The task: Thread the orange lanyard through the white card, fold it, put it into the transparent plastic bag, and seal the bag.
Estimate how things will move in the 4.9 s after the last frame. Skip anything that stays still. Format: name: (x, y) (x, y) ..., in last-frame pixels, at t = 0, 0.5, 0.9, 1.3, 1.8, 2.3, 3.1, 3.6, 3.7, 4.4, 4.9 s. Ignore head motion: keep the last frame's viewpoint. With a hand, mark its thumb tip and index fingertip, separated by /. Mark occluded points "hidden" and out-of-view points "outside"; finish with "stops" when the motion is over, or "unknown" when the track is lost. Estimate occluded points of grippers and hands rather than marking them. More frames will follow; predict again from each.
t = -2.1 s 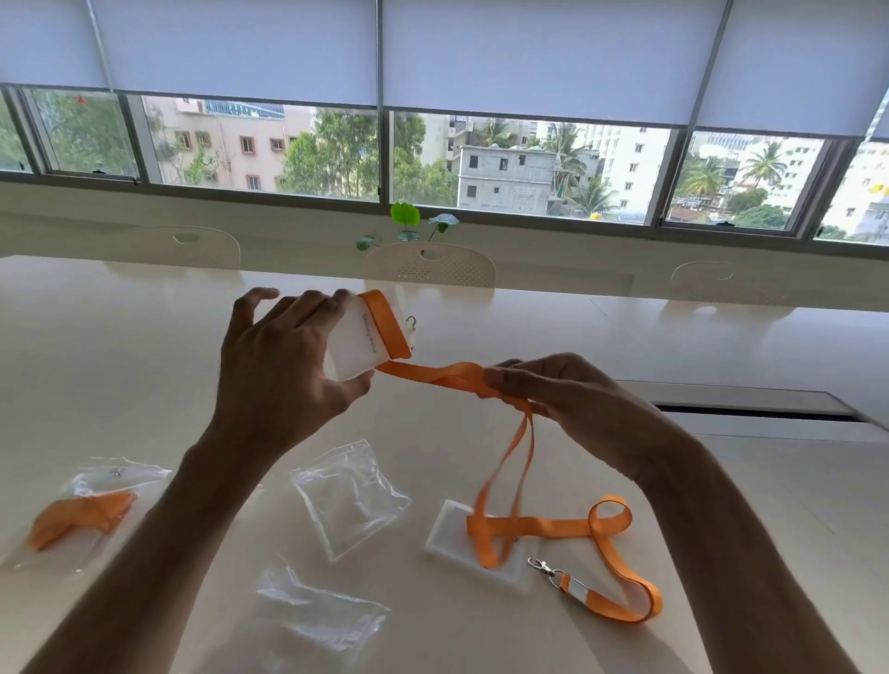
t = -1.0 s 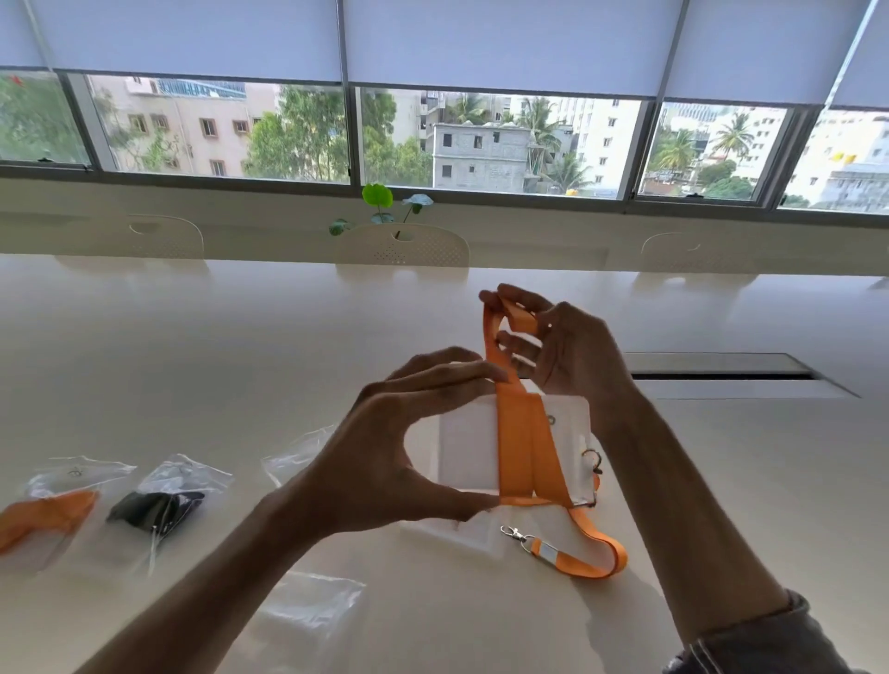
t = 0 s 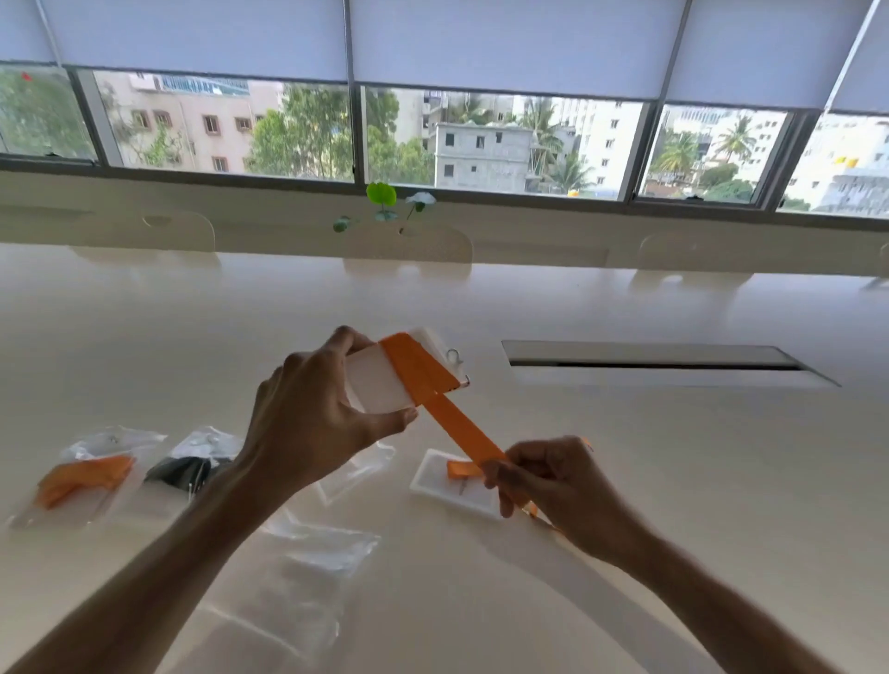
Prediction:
white card holder with orange lanyard: (404, 374) (487, 557) (496, 589) (486, 608) (452, 612) (466, 584) (463, 594) (465, 546) (471, 552) (460, 568) (447, 585)
transparent zip bag: (289, 584) (289, 584) (289, 584) (289, 584) (289, 584) (289, 584) (289, 584) (289, 584) (289, 584) (289, 584) (312, 589)
left hand: (423, 421)/(376, 353) (482, 608)/(458, 497) (480, 575)/(497, 536) (473, 583)/(475, 560) (429, 546)/(441, 560) (435, 542)/(446, 542) (454, 533)/(445, 517) (471, 598)/(443, 516) (469, 597)/(448, 506) (410, 589)/(393, 473) (330, 652)/(346, 526)
right hand: (484, 470)/(489, 502) (494, 488)/(487, 516) (491, 497)/(486, 523) (480, 511)/(484, 526) (464, 557)/(455, 552) (439, 574)/(439, 534) (440, 585)/(433, 580) (463, 550)/(450, 546) (467, 557)/(452, 561) (463, 597)/(467, 514) (419, 578)/(422, 525)

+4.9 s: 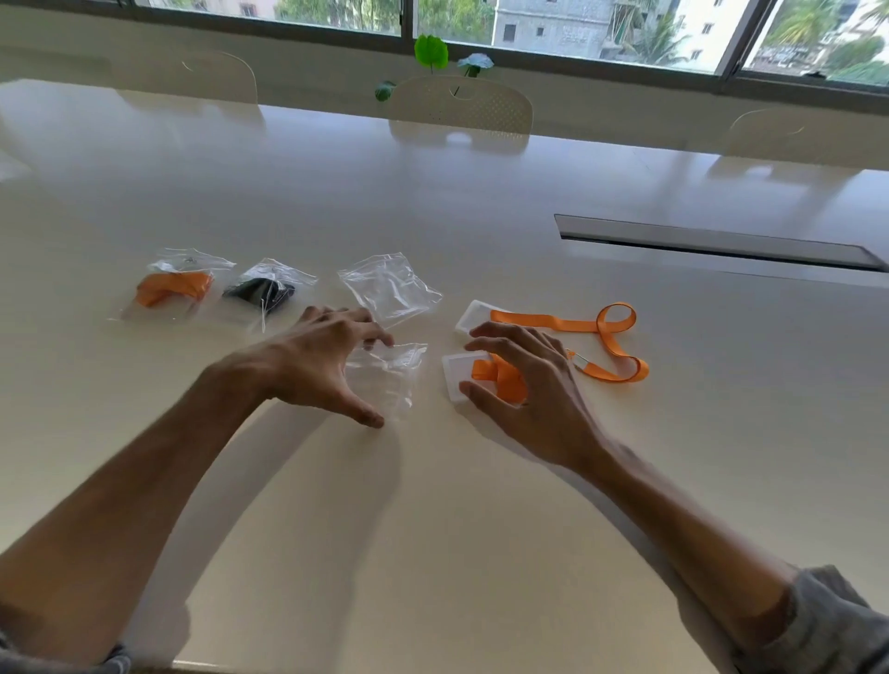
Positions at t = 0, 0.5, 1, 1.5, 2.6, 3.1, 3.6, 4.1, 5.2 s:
white card holder with orange lanyard: (492, 377) (504, 374) (504, 374) (502, 371) (502, 362) (468, 393) (451, 395) (441, 387) (458, 414)
transparent zip bag: (372, 375) (442, 366) (460, 372) (429, 358) (437, 365) (453, 387) (456, 385) (451, 373) (466, 406)
left hand: (387, 423)/(398, 344) (464, 414)/(448, 318) (488, 408)/(472, 311) (455, 405)/(441, 319) (456, 413)/(445, 331) (486, 438)/(470, 351) (497, 429)/(474, 341) (492, 409)/(465, 316) (445, 358)/(439, 365)
right hand: (463, 382)/(468, 344) (482, 358)/(470, 347) (459, 352)/(449, 349) (499, 395)/(506, 339) (500, 403)/(514, 325) (477, 384)/(493, 341) (476, 389)/(475, 398) (468, 386)/(461, 391) (503, 354)/(506, 335)

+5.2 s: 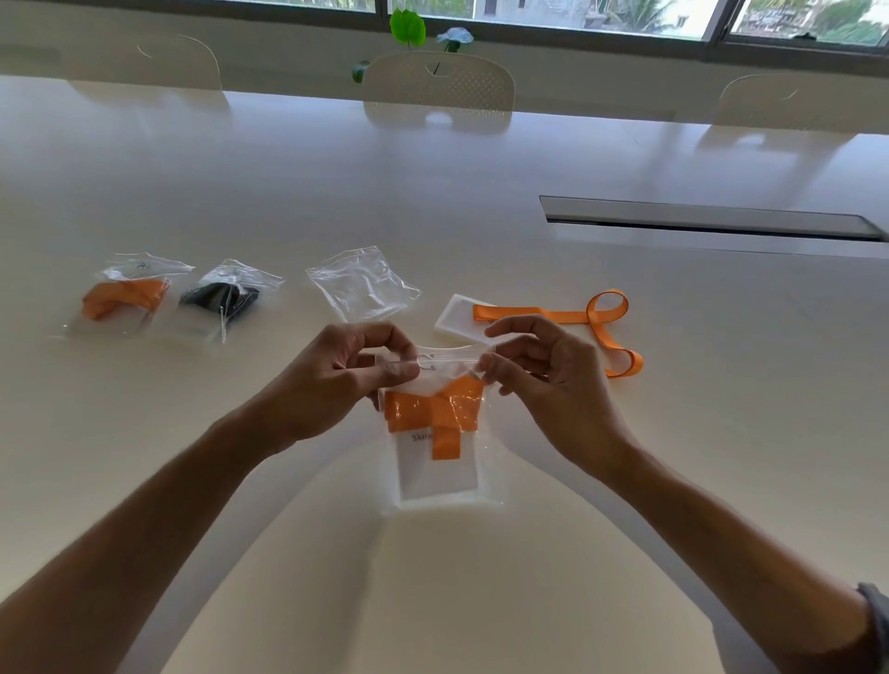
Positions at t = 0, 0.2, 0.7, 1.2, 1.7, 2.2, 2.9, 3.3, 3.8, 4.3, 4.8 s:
white card holder with orange lanyard: (435, 429) (431, 422) (437, 414) (440, 417) (444, 423) (454, 416) (445, 412) (445, 414) (442, 413) (326, 360) (249, 305)
transparent zip bag: (438, 428) (433, 421) (438, 412) (443, 413) (445, 419) (454, 415) (445, 409) (445, 412) (442, 410) (324, 365) (245, 309)
clear bag with black lanyard: (219, 300) (219, 300) (219, 300) (219, 300) (219, 300) (219, 300) (219, 300) (219, 300) (219, 300) (212, 297) (181, 289)
left hand: (419, 366)/(413, 375) (415, 361)/(416, 366) (404, 345)/(408, 351) (409, 348)/(409, 354) (415, 352)/(417, 357) (412, 344)/(418, 329) (398, 337)/(407, 342) (401, 341)/(409, 341) (399, 338)/(404, 341) (288, 313)/(277, 293) (205, 296)/(187, 277)
right hand: (484, 358)/(486, 337) (488, 354)/(483, 359) (501, 345)/(491, 357) (501, 346)/(493, 358) (495, 357)/(492, 370) (500, 346)/(495, 356) (497, 350)/(493, 360) (495, 351)/(490, 358) (487, 351)/(484, 343) (328, 406)/(331, 335) (237, 348)/(263, 293)

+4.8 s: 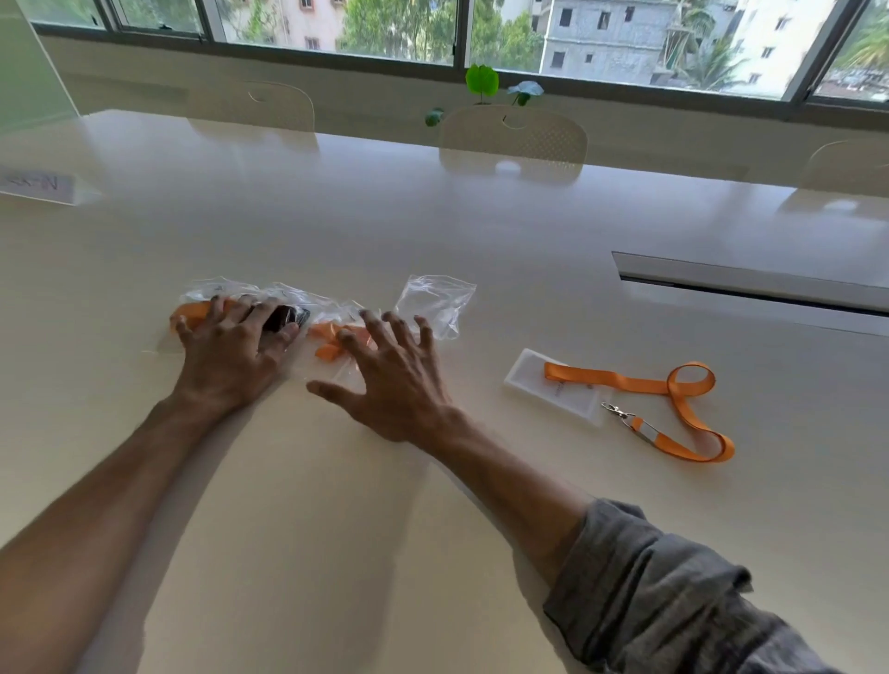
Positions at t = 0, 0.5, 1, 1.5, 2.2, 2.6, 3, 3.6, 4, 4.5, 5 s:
white card holder with orange lanyard: (556, 386) (556, 386) (563, 385) (549, 351) (587, 160) (665, 284) (775, 352) (657, 142) (543, 93) (500, 112) (665, 333)
left hand: (291, 328)/(274, 307) (386, 377)/(371, 328) (441, 430)/(425, 402) (520, 390)/(522, 292) (583, 233)/(535, 115) (595, 339)/(623, 247) (729, 393)/(773, 255) (647, 236)/(617, 76) (552, 178)/(483, 53) (449, 206)/(429, 98) (597, 371)/(648, 277)
right hand: (316, 384)/(343, 331) (500, 386)/(529, 354) (557, 415)/(589, 353) (568, 396)/(590, 283) (609, 273)/(578, 296) (727, 187)/(701, 220) (803, 165)/(758, 215) (604, 259)/(578, 249) (565, 278)/(547, 292) (710, 203)/(683, 254) outside/(837, 101)

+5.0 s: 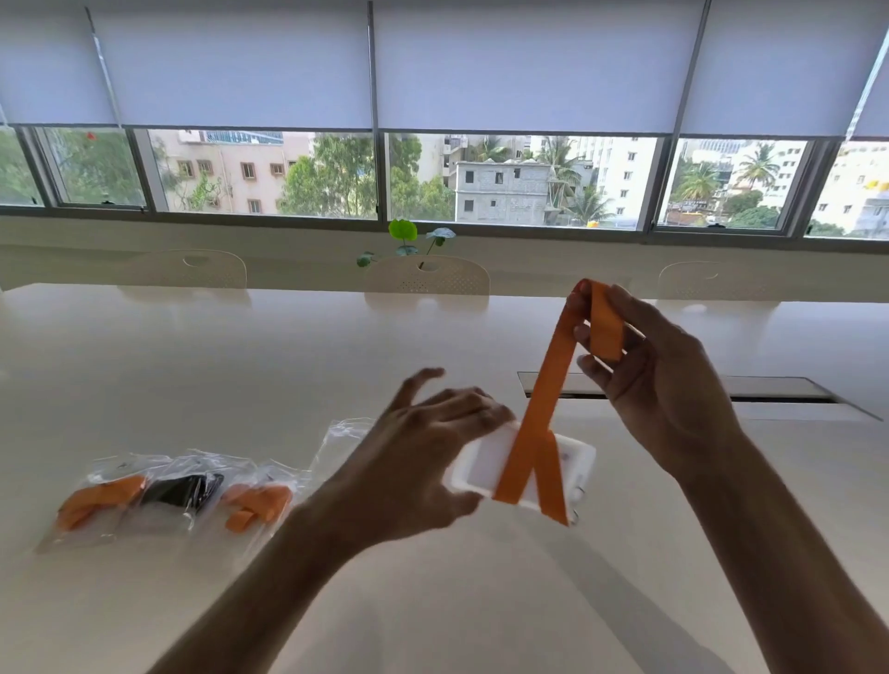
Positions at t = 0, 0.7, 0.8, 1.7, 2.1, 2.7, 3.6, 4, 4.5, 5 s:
white card holder with orange lanyard: (522, 468) (491, 391) (472, 378) (440, 580) (437, 591) (425, 613) (420, 607) (420, 617) (432, 575) (433, 589)
left hand: (484, 506)/(508, 417) (473, 446)/(453, 335) (465, 434)/(436, 324) (438, 595)/(438, 535) (426, 596)/(451, 538) (423, 613)/(414, 592) (395, 559)/(408, 577) (399, 555)/(413, 568) (430, 580)/(427, 565) (408, 567)/(408, 576)
right hand: (611, 293)/(579, 299) (485, 414)/(462, 389) (457, 435)/(436, 412) (458, 516)/(458, 531) (455, 523)/(458, 518) (428, 584)/(415, 557) (396, 614)/(401, 577) (415, 590)/(414, 632) (445, 553)/(427, 579) (414, 639)/(421, 537)

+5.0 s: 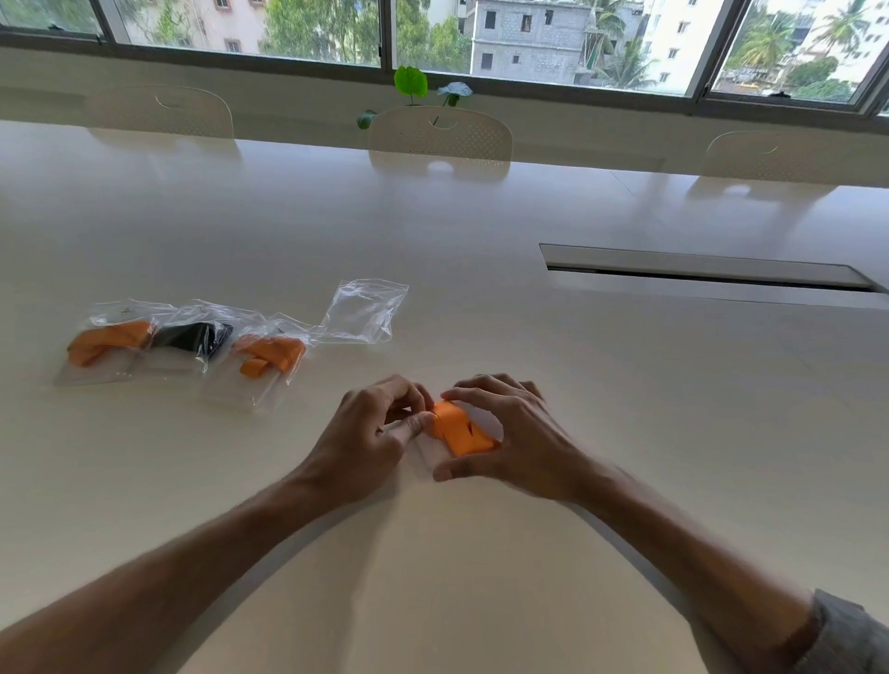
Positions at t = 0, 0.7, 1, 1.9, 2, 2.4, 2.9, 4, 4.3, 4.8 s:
white card holder with orange lanyard: (454, 432) (458, 419) (461, 419) (461, 419) (461, 419) (461, 419) (462, 410) (460, 393) (458, 399) (422, 386)
transparent zip bag: (363, 311) (363, 311) (372, 310) (419, 389) (423, 398) (409, 391) (394, 387) (403, 389) (411, 397) (406, 385)
left hand: (426, 415)/(426, 422) (393, 315)/(352, 299) (403, 316)/(343, 300) (454, 439)/(432, 334) (466, 444)/(434, 336) (459, 436)/(427, 346) (431, 426)/(403, 347) (438, 439)/(414, 350) (450, 451)/(427, 357) (452, 430)/(422, 346)
right hand: (433, 474)/(438, 390) (426, 456)/(453, 376) (440, 416)/(461, 366) (430, 378)/(418, 359) (417, 380)/(409, 373) (412, 390)/(401, 369) (469, 455)/(465, 383) (447, 365)/(447, 355) (444, 372)/(461, 340) (456, 350)/(463, 349)

